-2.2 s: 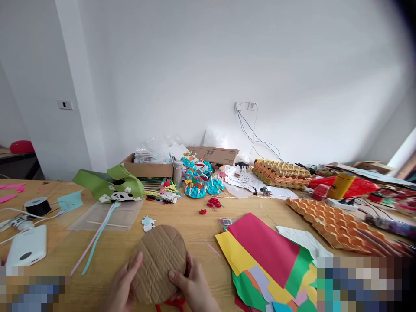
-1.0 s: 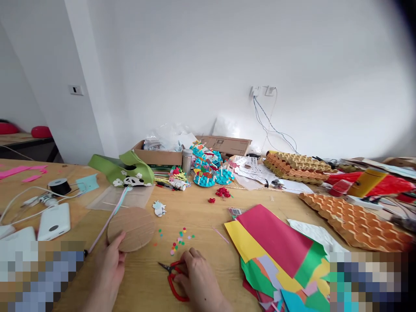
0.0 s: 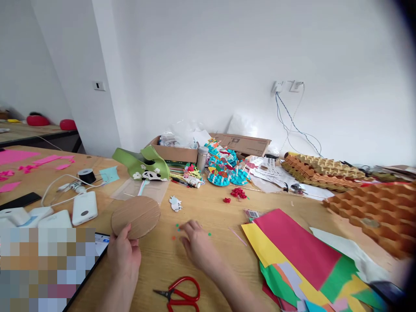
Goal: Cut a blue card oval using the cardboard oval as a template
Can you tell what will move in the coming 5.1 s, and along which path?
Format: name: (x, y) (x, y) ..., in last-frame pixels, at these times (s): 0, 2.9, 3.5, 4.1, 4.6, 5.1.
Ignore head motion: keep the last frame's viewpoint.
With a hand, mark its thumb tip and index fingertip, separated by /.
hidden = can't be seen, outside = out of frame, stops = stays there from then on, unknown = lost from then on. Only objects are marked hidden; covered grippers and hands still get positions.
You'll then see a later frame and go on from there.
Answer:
brown cardboard oval: (135, 218) (205, 212) stops
red and green card sheets: (300, 248) (300, 248) (296, 242) (298, 226) (255, 235) (216, 201)
yellow card sheet: (266, 248) (266, 248) (266, 248) (266, 248) (266, 248) (282, 247)
right hand: (184, 238)/(179, 231) (333, 252)/(338, 254) (323, 237)/(325, 237) (328, 225)/(326, 221) (320, 228)/(308, 232) (312, 260)/(328, 255)

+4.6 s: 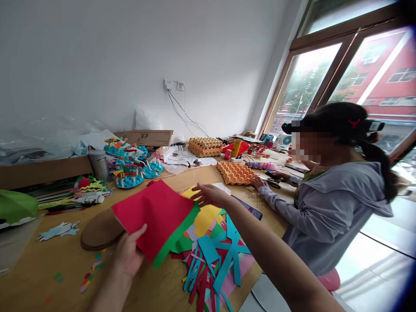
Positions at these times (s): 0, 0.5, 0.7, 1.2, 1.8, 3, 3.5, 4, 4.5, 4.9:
red and green card sheets: (155, 218) (112, 210) (110, 209) (108, 208) (127, 185) (192, 189) (186, 208) (193, 200) (215, 163) (177, 212)
yellow card sheet: (205, 213) (188, 211) (190, 210) (188, 207) (185, 205) (178, 226) (156, 215) (183, 228) (198, 191) (197, 245)
left hand: (148, 226)/(144, 214) (107, 223)/(109, 210) (105, 223)/(105, 210) (104, 222)/(102, 208) (115, 209)/(118, 190) (183, 196)/(184, 191) (179, 205)/(179, 205) unknown
right hand: (197, 186)/(194, 192) (204, 208)/(211, 199) (206, 204)/(211, 197) (204, 188)/(205, 186) (204, 192)/(206, 192) (203, 197)/(202, 201) (222, 189)/(208, 197) (202, 200)/(203, 195) (219, 163)/(219, 157) (203, 190)/(197, 183)

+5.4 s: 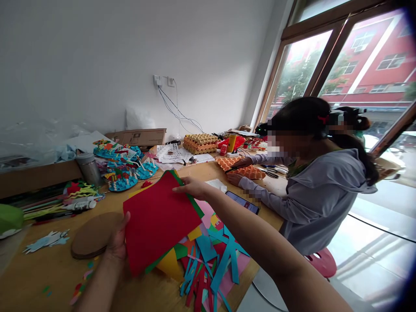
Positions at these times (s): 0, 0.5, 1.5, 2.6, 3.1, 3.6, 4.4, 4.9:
red and green card sheets: (159, 222) (123, 203) (146, 202) (139, 233) (133, 246) (126, 261) (135, 260) (130, 264)
yellow card sheet: (169, 262) (144, 241) (166, 246) (138, 292) (146, 294) (155, 296) stops
pink card sheet: (205, 212) (205, 212) (194, 186) (201, 116) (42, 235) (144, 202) (159, 210) (168, 234)
orange card sheet: (166, 235) (166, 235) (182, 213) (202, 191) (134, 263) (133, 256) (157, 254) (184, 264)
left hand: (135, 216)/(141, 208) (100, 208)/(107, 197) (120, 208)/(125, 196) (132, 219)/(140, 212) unknown
right hand: (172, 192)/(171, 186) (187, 197)/(194, 191) (186, 181)/(185, 183) (232, 101)/(222, 106) (144, 160)/(138, 158) (158, 186)/(159, 184) (164, 193)/(168, 190) (168, 202)/(169, 199)

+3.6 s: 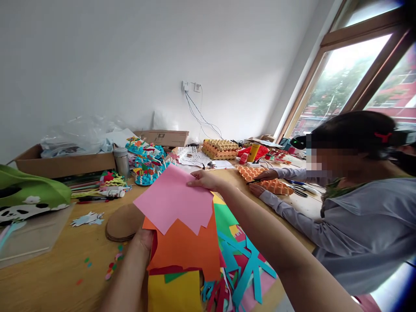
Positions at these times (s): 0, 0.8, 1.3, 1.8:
yellow card sheet: (174, 292) (171, 291) (171, 292) (158, 268)
pink card sheet: (176, 199) (185, 209) (192, 234) (153, 206)
orange card sheet: (187, 247) (192, 252) (216, 268) (184, 224)
left hand: (158, 204)/(165, 200) (166, 208)/(174, 207) (166, 208)/(175, 213) (137, 202)/(139, 192)
right hand: (187, 186)/(187, 184) (189, 193)/(193, 191) (193, 203)/(193, 200) (205, 191)/(204, 189)

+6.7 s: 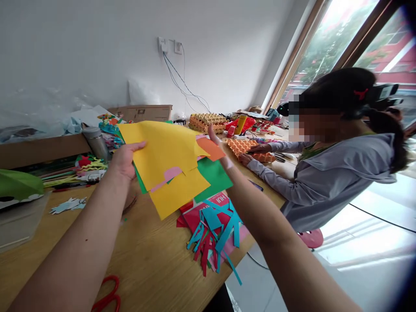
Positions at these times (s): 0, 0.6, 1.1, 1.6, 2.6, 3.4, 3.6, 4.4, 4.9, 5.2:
yellow card sheet: (179, 197) (185, 198) (162, 152) (186, 185) hidden (190, 204) stops
pink card sheet: (171, 175) (183, 182) hidden hidden hidden (186, 195) stops
orange card sheet: (211, 149) (213, 167) (208, 167) (205, 166) hidden (205, 183) stops
green card sheet: (213, 178) (213, 189) (194, 146) (208, 181) hidden (210, 196) stops
yellow card sheet: (162, 152) (179, 161) (165, 140) (178, 171) hidden (179, 179) stops
blue paper strips: hidden hidden hidden (224, 232) (232, 228) (208, 180) (190, 186) (127, 264) (148, 268) (144, 269)
left hand: (147, 146)/(149, 138) (171, 166)/(170, 155) (159, 155)/(160, 146) (174, 172)/(175, 173) unknown
right hand: (200, 136)/(192, 143) (205, 160)/(203, 151) (220, 135)/(214, 140) (241, 180)/(238, 180) (234, 193)/(233, 196) (211, 170)/(209, 167) (200, 181)/(197, 180) (185, 241)/(190, 247) (137, 252)/(143, 264) (205, 235)/(198, 234)

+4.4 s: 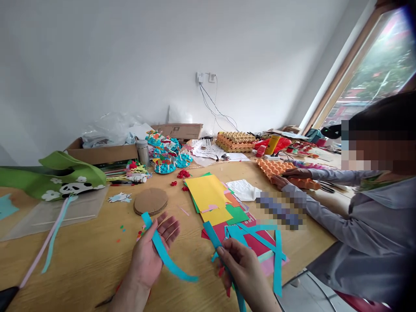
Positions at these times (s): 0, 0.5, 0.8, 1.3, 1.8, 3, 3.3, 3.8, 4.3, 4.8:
blue paper strips: (162, 253) (179, 261) (175, 262) (185, 263) (189, 264) (189, 269) (189, 270) (189, 257) (181, 260) (185, 263)
blue paper strips: (268, 243) (268, 243) (268, 243) (272, 245) (267, 238) (263, 237) (281, 221) (185, 250) (180, 258) (182, 262)
left hand: (161, 220)/(168, 213) (174, 232)/(187, 230) (176, 235)/(182, 233) (190, 239)/(195, 241) (196, 242)/(201, 247) (196, 248)/(202, 254) (195, 248)/(200, 251) (180, 234)/(187, 243) (178, 231)/(189, 228) (171, 228)/(187, 231)
right hand: (213, 245)/(216, 255) (173, 243)/(175, 256) (231, 247)/(224, 245) (251, 234)/(251, 234) (283, 263)/(270, 256) (255, 237)/(255, 233) (271, 219)/(275, 218) (180, 238)/(188, 240) (182, 235)/(185, 243) (184, 240)/(189, 250)

